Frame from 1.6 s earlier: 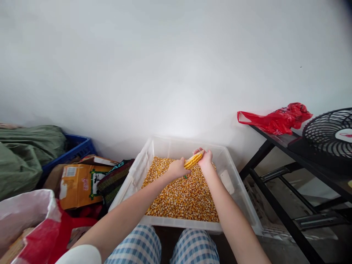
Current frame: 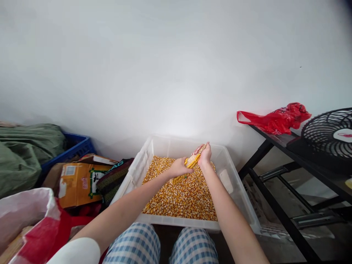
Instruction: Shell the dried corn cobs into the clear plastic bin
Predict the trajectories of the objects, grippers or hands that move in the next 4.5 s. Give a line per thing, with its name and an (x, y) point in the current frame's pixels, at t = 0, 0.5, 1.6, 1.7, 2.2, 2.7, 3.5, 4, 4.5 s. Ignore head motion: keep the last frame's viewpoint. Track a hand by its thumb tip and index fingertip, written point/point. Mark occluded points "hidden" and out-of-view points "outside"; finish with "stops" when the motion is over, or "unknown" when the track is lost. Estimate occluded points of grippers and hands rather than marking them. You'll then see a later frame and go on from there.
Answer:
dried yellow corn cob: (188, 165) (188, 168) (191, 162) (190, 163) (187, 168) (181, 155) (171, 160) (170, 161) (173, 159)
left hand: (194, 171)/(190, 165) (195, 174)/(195, 171) (188, 170)/(186, 162) (191, 172)/(188, 164) (195, 175)/(193, 169) (181, 147)/(185, 151) (166, 140)/(174, 147) (166, 142)/(174, 146) (171, 141)/(175, 144)
right hand: (209, 143)/(203, 149) (209, 141)/(201, 147) (210, 148)/(203, 150) (212, 145)/(203, 149) (207, 144)/(200, 150) (185, 147)/(178, 151) (166, 164)/(165, 159) (166, 165)/(166, 160) (172, 156)/(170, 155)

